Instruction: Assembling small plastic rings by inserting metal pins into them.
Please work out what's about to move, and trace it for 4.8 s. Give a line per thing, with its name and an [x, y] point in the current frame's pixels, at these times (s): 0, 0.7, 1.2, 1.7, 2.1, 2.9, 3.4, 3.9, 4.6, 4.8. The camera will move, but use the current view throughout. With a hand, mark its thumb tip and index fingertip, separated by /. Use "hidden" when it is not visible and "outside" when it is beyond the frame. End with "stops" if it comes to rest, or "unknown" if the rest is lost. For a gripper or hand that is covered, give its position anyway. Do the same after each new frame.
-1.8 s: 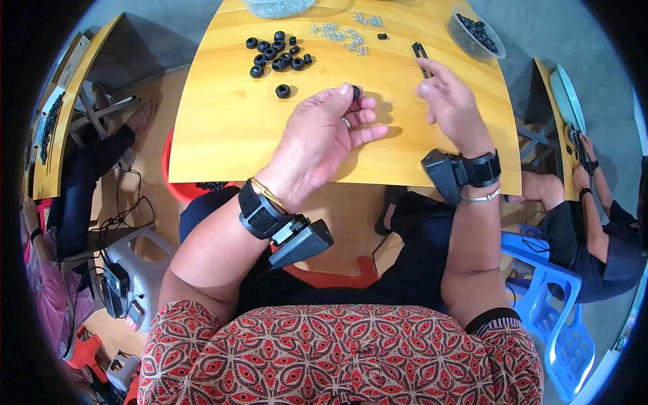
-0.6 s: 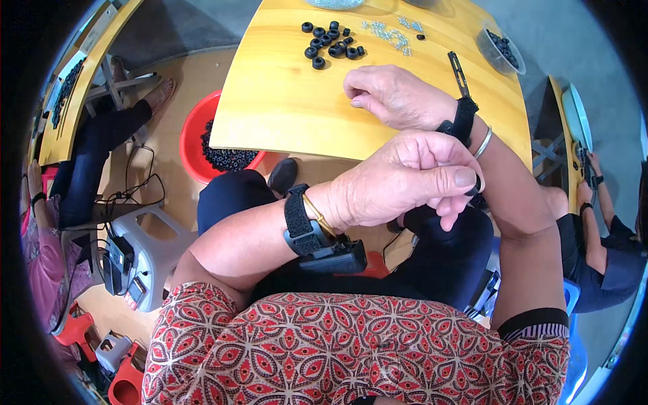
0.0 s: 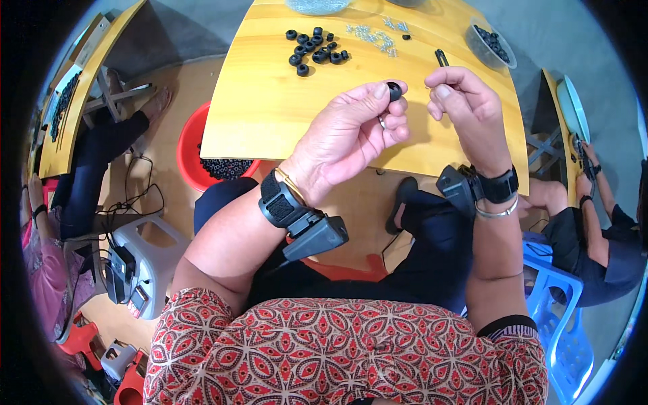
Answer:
black plastic ring: [394, 91] [405, 106] [404, 104] [391, 84] [392, 88] [386, 87] [385, 78] [393, 87] stops
small black plastic plug: [406, 37] [406, 37] [406, 37] [406, 37] [406, 37] [406, 37] [418, 53] [435, 77] [412, 82] [406, 84]
small metal spring pin: hidden [411, 108] [404, 96] [398, 84] [396, 89] [389, 86] [386, 79] [397, 88] stops
left hand: [381, 85]/[402, 87] [398, 102]/[407, 105] [398, 98]/[408, 108] [378, 76]/[394, 85] [386, 83]/[396, 87] [378, 80]/[391, 89] [373, 72]/[396, 75] [383, 82]/[400, 82] stops
right hand: [435, 88]/[425, 81] [419, 109]/[417, 101] [414, 108]/[413, 102] [406, 86]/[404, 81] [404, 89]/[406, 84] [422, 42]/[421, 36] [415, 39]/[415, 36] [448, 79]/[436, 68] [419, 87]/[413, 73] [412, 87]/[408, 75]

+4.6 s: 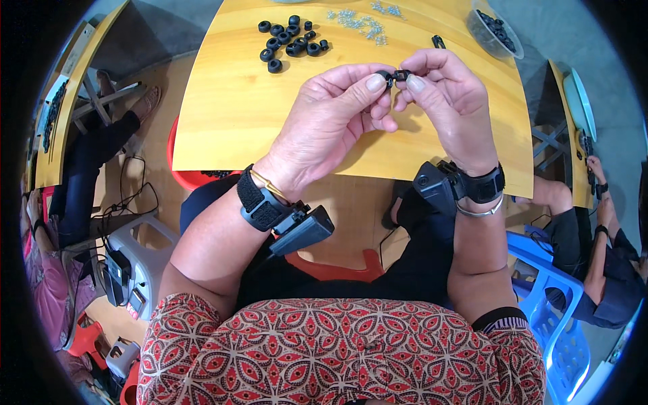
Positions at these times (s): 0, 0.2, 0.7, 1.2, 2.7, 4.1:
small black plastic plug: [401, 75] [395, 77] [395, 75] [406, 79] [395, 89] [390, 91]
left hand: [372, 75]/[391, 73] [370, 73]/[389, 70] [370, 76]/[392, 69] [370, 75]/[392, 75] [375, 85]/[388, 74] [371, 81]/[387, 89]
right hand: [410, 80]/[403, 64] [403, 81]/[398, 66] [401, 83]/[394, 66] [406, 86]/[404, 76] [395, 97]/[395, 88] [386, 96]/[395, 88]

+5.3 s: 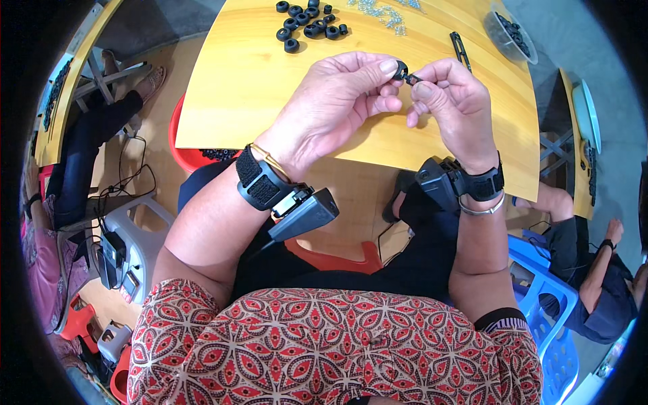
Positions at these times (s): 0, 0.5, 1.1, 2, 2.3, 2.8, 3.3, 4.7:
black plastic ring: [400, 71] [402, 74] [405, 80] [405, 85] [405, 87] [408, 94] [418, 83] [434, 106]
small black plastic plug: [412, 80] [412, 79] [411, 86] hidden hidden hidden [420, 94] hidden
left hand: [383, 62]/[398, 68] [387, 66]/[397, 67] [392, 70]/[407, 71] [399, 81]/[407, 77] [401, 83]/[408, 79] [405, 89]/[409, 78] [402, 79]/[407, 90] [465, 154]/[459, 89]
right hand: [416, 84]/[417, 82] [412, 84]/[414, 84] [407, 90]/[414, 83] [404, 97]/[402, 75] [398, 103]/[395, 77] [398, 106]/[388, 79] [407, 97]/[412, 71] [420, 121]/[422, 100]

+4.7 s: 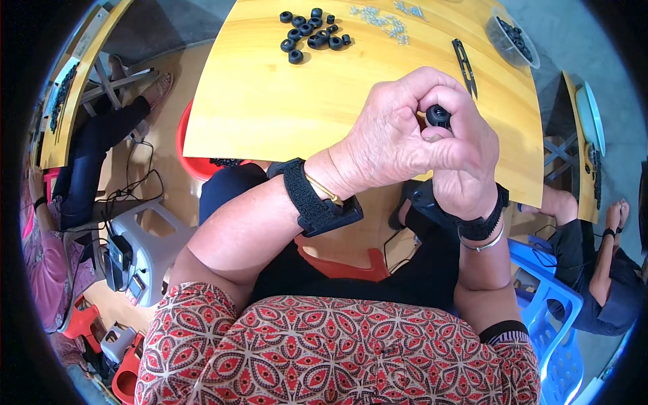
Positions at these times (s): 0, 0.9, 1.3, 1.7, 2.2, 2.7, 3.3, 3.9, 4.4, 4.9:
black plastic ring: [437, 115] [433, 82] [430, 87] [436, 104] [428, 111] hidden hidden hidden hidden hidden
small black plastic plug: [331, 18] [331, 18] [331, 18] [331, 18] [331, 18] [331, 18] [331, 18] [331, 18] [377, 3] hidden
left hand: [468, 162]/[462, 97] [421, 75]/[430, 83] [419, 80]/[428, 84] [425, 92]/[436, 105] [414, 103]/[425, 115] [384, 93]/[398, 104] [390, 100]/[403, 113] [399, 125]/[402, 143] [398, 123]/[399, 142] [406, 127]/[405, 144]
right hand: [423, 130]/[425, 109] [452, 92]/[441, 69] [444, 88]/[438, 85] [444, 111]/[450, 108] [432, 121]/[428, 107] [524, 51]/[525, 48] [511, 29]/[510, 22] [350, 16]/[351, 9] [390, 4]/[384, 7] [373, 28]/[370, 26]

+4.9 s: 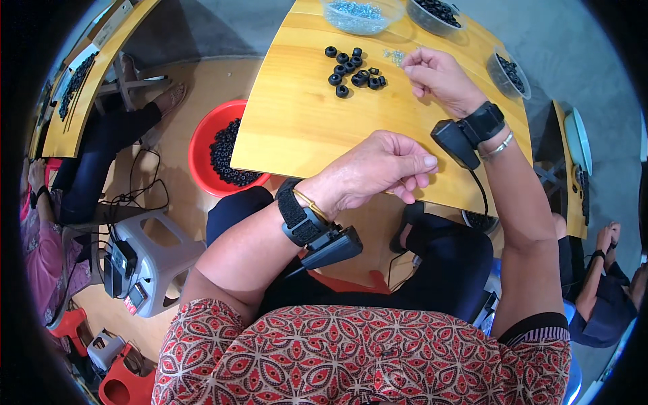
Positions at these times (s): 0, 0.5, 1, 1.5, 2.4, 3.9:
black plastic ring: [374, 83] [386, 78] [423, 96] [421, 104] [425, 133] [423, 123]
left hand: [434, 159]/[431, 173] [432, 152]/[435, 167] [406, 98]/[420, 99] [399, 95]/[413, 108] [416, 127]/[425, 133] [410, 116]/[424, 119]
right hand: [405, 71]/[401, 67] [388, 84]/[388, 74] [431, 102]/[411, 86] [455, 105]/[437, 85] [457, 109]/[448, 95] [453, 89]/[447, 88]

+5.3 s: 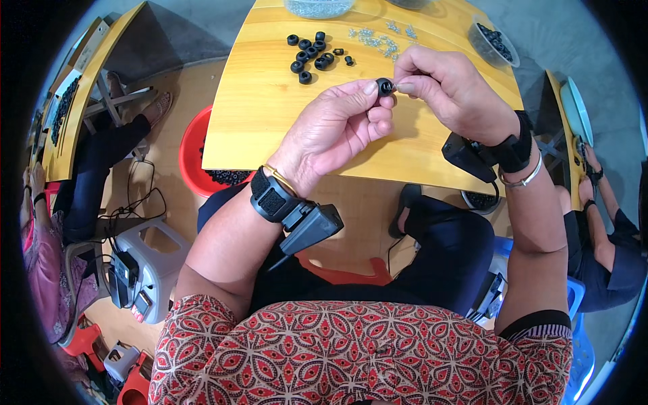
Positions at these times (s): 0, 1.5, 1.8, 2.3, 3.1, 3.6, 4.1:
black plastic ring: [385, 87] [377, 82] [390, 93] [411, 100] stops
small black plastic plug: hidden [454, 88] [436, 92] [444, 94] [428, 94] [417, 96] [419, 97]
small metal spring pin: [394, 88] [380, 84] [394, 95] [416, 102] stops
left hand: [370, 84]/[389, 86] [364, 79]/[386, 80] [377, 88]/[398, 92] [399, 95]/[416, 97] [396, 91]/[411, 89] [397, 91]/[416, 93] [397, 92]/[415, 96]
right hand: [406, 81]/[407, 79] [468, 74]/[450, 78] [452, 79]/[425, 80] [450, 96]/[434, 72] [434, 94]/[426, 88] [420, 99]/[415, 91] [420, 98]/[414, 90]

